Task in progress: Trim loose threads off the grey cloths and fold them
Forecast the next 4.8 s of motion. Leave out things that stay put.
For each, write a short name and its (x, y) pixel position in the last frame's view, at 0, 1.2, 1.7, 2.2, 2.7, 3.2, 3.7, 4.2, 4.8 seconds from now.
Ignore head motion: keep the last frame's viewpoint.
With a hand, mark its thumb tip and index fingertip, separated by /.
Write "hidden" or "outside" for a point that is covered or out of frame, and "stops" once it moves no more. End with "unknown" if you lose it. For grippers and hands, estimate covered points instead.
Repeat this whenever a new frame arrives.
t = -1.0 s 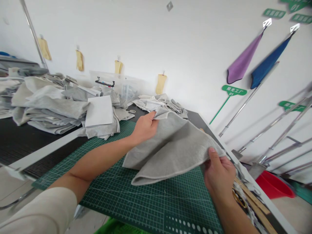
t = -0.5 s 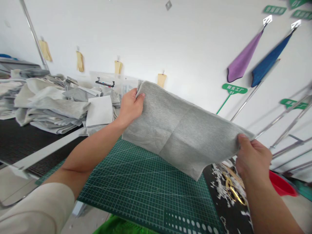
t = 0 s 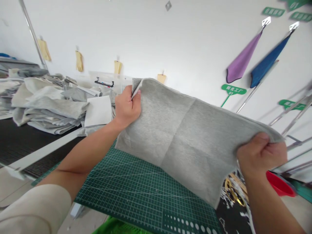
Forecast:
grey cloth: (188, 140) (192, 125) (171, 168) (173, 162) (170, 158) (168, 158) stops
left hand: (139, 90)/(137, 94) (145, 105)/(147, 103) (126, 136)/(129, 135) (134, 133)/(134, 135) (141, 131)/(140, 132) (141, 131)/(140, 131) (143, 136)/(140, 133) (134, 139)/(132, 136) (147, 163)/(149, 148)
right hand: (260, 134)/(254, 141) (248, 140)/(241, 142) (230, 195)/(218, 187) unknown

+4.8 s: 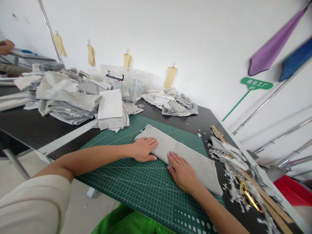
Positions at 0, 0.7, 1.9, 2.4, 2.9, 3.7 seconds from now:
left hand: (157, 159)/(159, 144) (160, 155)/(158, 142) (163, 143)/(161, 132) (158, 137)/(156, 128) (154, 134)/(143, 134) (148, 135)/(142, 137)
right hand: (169, 167)/(167, 155) (178, 170)/(181, 157) (188, 158)/(194, 150) (197, 160)/(204, 154) stops

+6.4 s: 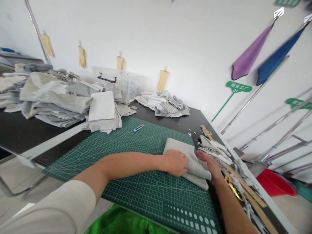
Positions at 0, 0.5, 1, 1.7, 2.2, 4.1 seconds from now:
grey cloth: (187, 161) (187, 162) (187, 162) (187, 164) (187, 159) (182, 145)
left hand: (188, 172)/(186, 162) (184, 172)/(181, 161) (178, 161)/(181, 158) (175, 174)/(180, 166) (172, 143)/(176, 140) (156, 90)/(151, 105)
right hand: (205, 153)/(197, 150) (197, 156)/(196, 152) (201, 154)/(195, 152) (191, 158)/(193, 152) unknown

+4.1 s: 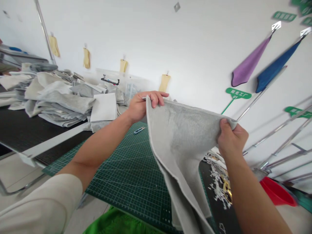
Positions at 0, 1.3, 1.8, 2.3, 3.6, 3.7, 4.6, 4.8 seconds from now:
grey cloth: (183, 150) (191, 115) (160, 179) (158, 186) (157, 174) (156, 172) (157, 174) (157, 171)
left hand: (160, 96)/(154, 109) (161, 75)/(159, 85) (134, 156)/(126, 157) (113, 172)/(105, 179) (152, 167)/(159, 155) (152, 164)/(158, 153) stops

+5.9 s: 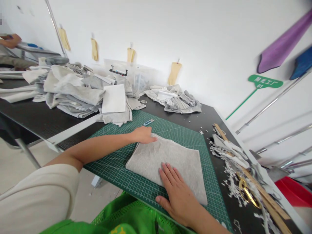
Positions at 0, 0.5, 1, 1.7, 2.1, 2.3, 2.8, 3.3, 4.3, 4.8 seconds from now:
grey cloth: (168, 165) (168, 163) (169, 163) (164, 147) (176, 154) (178, 157) (174, 161) (170, 153) (171, 155) (170, 156)
left hand: (158, 138)/(150, 132) (155, 130)/(151, 129) (148, 150)/(151, 149) (153, 128)/(155, 129) (180, 135)/(183, 134) (193, 146)/(194, 145) (185, 154)/(185, 154) (165, 129)/(169, 129) (186, 159)/(181, 156) (185, 164)/(182, 157)
right hand: (159, 199)/(159, 171) (160, 196)/(161, 169) (165, 185)/(168, 166) (164, 199)/(164, 170) (161, 202)/(163, 172) (166, 203)/(167, 174) (176, 197)/(175, 173) (158, 165)/(159, 148) (154, 201)/(157, 170) (161, 220)/(160, 206)

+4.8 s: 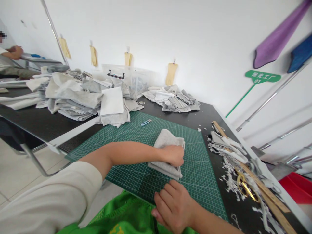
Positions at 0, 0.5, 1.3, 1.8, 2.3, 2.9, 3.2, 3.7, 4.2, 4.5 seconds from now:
left hand: (181, 160)/(179, 154) (181, 170)/(181, 170) (165, 164)/(171, 146) (168, 154)/(173, 146) (177, 135)/(174, 127) (172, 127)/(165, 123) (170, 126)/(164, 123) unknown
right hand: (155, 212)/(155, 200) (174, 146)/(167, 143) (164, 163)/(165, 146) (159, 175)/(158, 154) (151, 193)/(154, 159) (154, 153)/(155, 144) (153, 151)/(157, 137) (147, 180)/(149, 149) (146, 175)/(149, 151) unknown

